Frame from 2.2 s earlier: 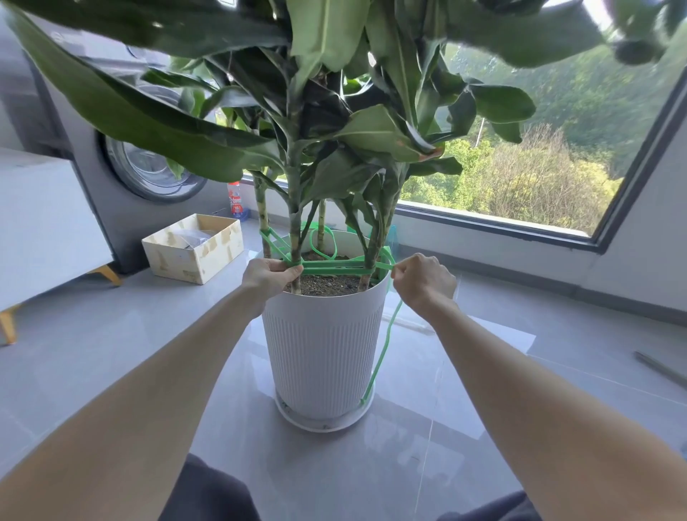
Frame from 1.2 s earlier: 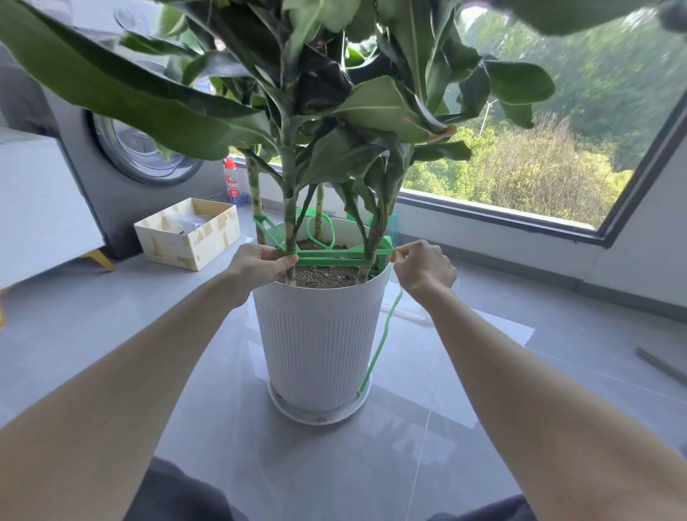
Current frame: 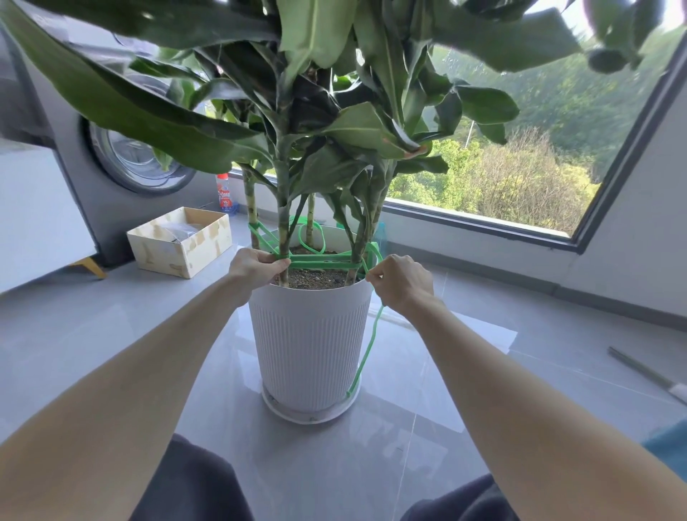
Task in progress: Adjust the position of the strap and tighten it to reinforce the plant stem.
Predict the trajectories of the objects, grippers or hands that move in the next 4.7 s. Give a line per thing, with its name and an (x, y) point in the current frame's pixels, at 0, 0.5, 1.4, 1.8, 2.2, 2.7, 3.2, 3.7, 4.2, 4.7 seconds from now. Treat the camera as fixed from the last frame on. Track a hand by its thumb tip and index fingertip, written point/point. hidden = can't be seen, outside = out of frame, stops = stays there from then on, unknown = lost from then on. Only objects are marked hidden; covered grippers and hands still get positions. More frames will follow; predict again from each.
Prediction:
left hand: (290, 262)/(288, 268) (288, 260)/(289, 272) (291, 255)/(287, 261) (290, 255)/(286, 260) (286, 254)/(280, 260) (285, 254)/(276, 260) (284, 252)/(270, 271) (298, 270)/(294, 278) (321, 290)/(332, 265) (329, 295)/(321, 289)
right hand: (387, 285)/(380, 294) (398, 270)/(396, 285) (390, 260)/(386, 273) (394, 260)/(389, 272) (396, 263)/(391, 275) (385, 280)/(374, 289) (373, 280)/(375, 293) (378, 281)/(357, 275) (365, 286)/(359, 280) (366, 284)/(360, 279)

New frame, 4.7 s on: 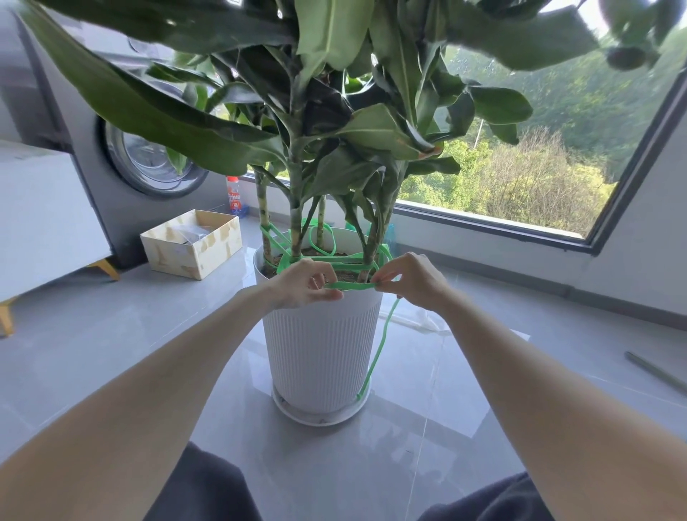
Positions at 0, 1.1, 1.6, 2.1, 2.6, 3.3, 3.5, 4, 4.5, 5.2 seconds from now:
green plant strap: (346, 266) (329, 269) (326, 264) (326, 264) (326, 264) (307, 263) (301, 263) (307, 262) (311, 262) (320, 264)
left hand: (341, 296)/(333, 291) (288, 283)/(290, 286) (286, 267)/(284, 273) (285, 267)/(283, 271) (286, 266)/(284, 268) (285, 264)/(285, 266) (285, 263)/(286, 264) (284, 261)/(288, 259) (289, 264)/(288, 258) (295, 267)/(294, 261)
right hand: (378, 285)/(372, 281) (375, 261)/(361, 254) (369, 260)/(359, 256) (369, 262)/(360, 261) (363, 262)/(360, 266) (317, 259)/(316, 262) (304, 264)/(308, 263) (314, 264)/(315, 263) (321, 265)/(324, 260) (343, 255)/(346, 256)

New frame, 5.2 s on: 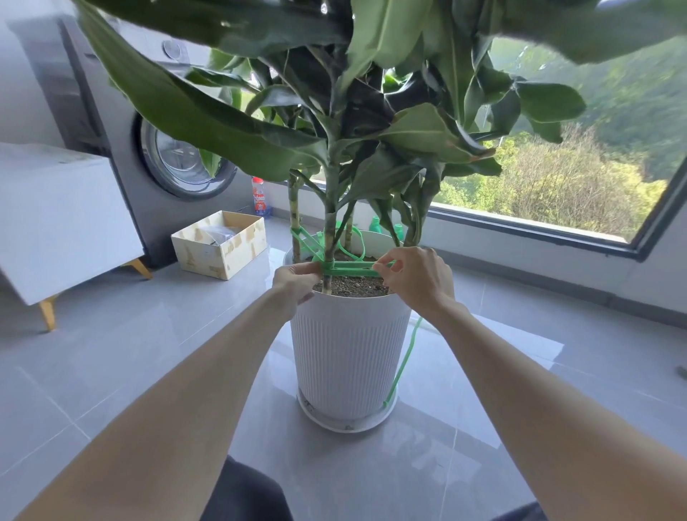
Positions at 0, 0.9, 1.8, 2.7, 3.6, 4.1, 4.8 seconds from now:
green plant strap: (351, 269) (357, 268) (359, 267) (379, 266) stops
leafy plant in white ribbed pot: (350, 307) (350, 307) (350, 307) (353, 307) (357, 308) (367, 308) (375, 310)
left hand: (326, 271)/(324, 266) (322, 268)/(322, 262) (310, 275)/(333, 270) (338, 296)/(314, 291) (337, 295)/(293, 278) (340, 287)/(317, 269) (357, 288)/(316, 277)
right hand: (377, 261)/(379, 262) (379, 259)/(381, 261) (383, 260)/(383, 264) (405, 303)/(402, 284) (384, 305)/(404, 301) (369, 305)/(388, 294) (391, 302)/(407, 310)

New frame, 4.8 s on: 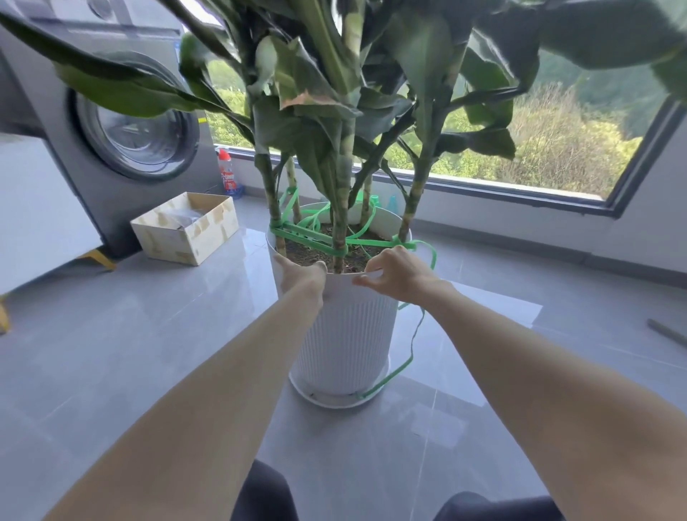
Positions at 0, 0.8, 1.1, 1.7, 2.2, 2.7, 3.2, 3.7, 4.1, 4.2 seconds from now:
green plant strap: (354, 244) (354, 244) (354, 244) (358, 256) (367, 260) (376, 270) (384, 273) stops
left hand: (316, 265)/(272, 256) (293, 265)/(295, 252) (294, 265)/(293, 249) (288, 254)/(290, 256) (288, 259)/(290, 262) (306, 239)/(313, 255) (314, 241)/(326, 257) (332, 253)/(343, 266) (375, 262)/(370, 274) (379, 262)/(370, 273)
right hand: (351, 277)/(371, 285) (314, 272)/(335, 275) (313, 274)/(334, 279) (382, 260)/(378, 265) (367, 275)/(370, 277) (381, 214)/(379, 243) (409, 294)/(419, 310) (382, 319)/(394, 332) (386, 302)/(389, 320) (387, 291)/(387, 306)

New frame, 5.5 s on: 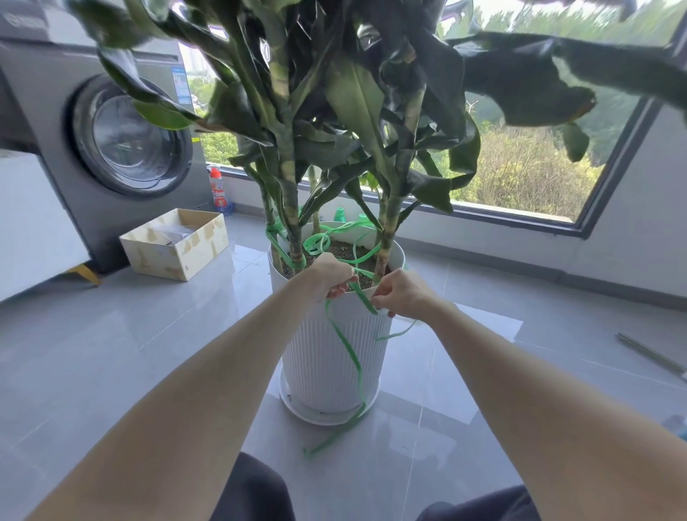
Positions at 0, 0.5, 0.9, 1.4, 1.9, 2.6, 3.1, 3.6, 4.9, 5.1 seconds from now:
green plant strap: (362, 292) (360, 289) (357, 276) (348, 267) (340, 277) (344, 268) (346, 269) (334, 274) (356, 282) (352, 281)
left hand: (351, 273)/(355, 280) (361, 263)/(365, 267) (342, 255)/(346, 258) (310, 242)/(313, 254) (284, 247)/(288, 259) (303, 243)/(301, 262) (287, 260)/(269, 279) (321, 255)/(322, 280) (275, 271)/(280, 286) (310, 275)/(309, 293)
right hand: (373, 301)/(374, 305) (375, 302)/(376, 305) (375, 262)/(384, 273) (383, 267)/(379, 272) (376, 249)/(372, 233) (353, 223)/(355, 235) (392, 268)/(398, 273) (328, 295)/(329, 282) (383, 281)/(406, 294) (355, 308)/(370, 296)

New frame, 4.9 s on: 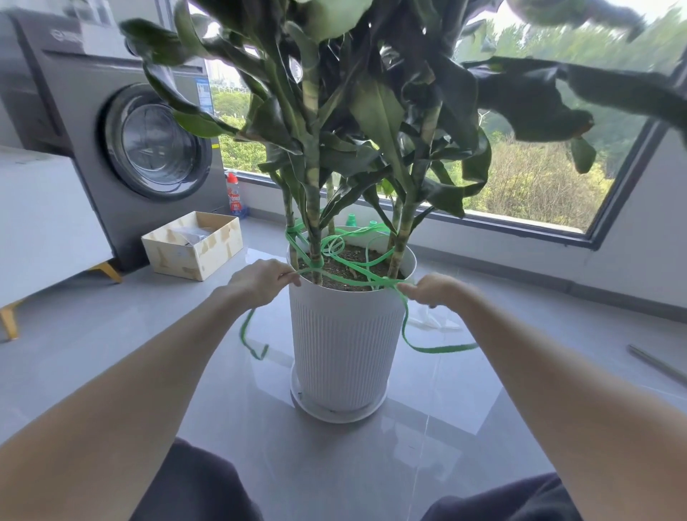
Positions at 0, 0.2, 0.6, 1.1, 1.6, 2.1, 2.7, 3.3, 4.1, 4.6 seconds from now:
green plant strap: (370, 283) (366, 281) (351, 276) (357, 287) (337, 286) (339, 279) (332, 272) (325, 263) (328, 254) (322, 258)
left hand: (296, 270)/(299, 284) (328, 274)/(326, 291) (341, 275)/(336, 293) (285, 292)/(289, 305) (326, 284)/(326, 289) (291, 278)/(291, 282) (302, 260)/(304, 273) (312, 261)/(311, 265) (305, 238)/(300, 239) (306, 255)/(301, 252)
right hand: (396, 282)/(417, 295) (369, 307)/(383, 296) (351, 287)/(353, 291) (419, 288)/(414, 298) (343, 298)/(341, 300) (374, 281)/(371, 285) (345, 264)/(344, 266) (335, 256)/(339, 258) (327, 243)/(333, 244) (330, 249)/(335, 249)

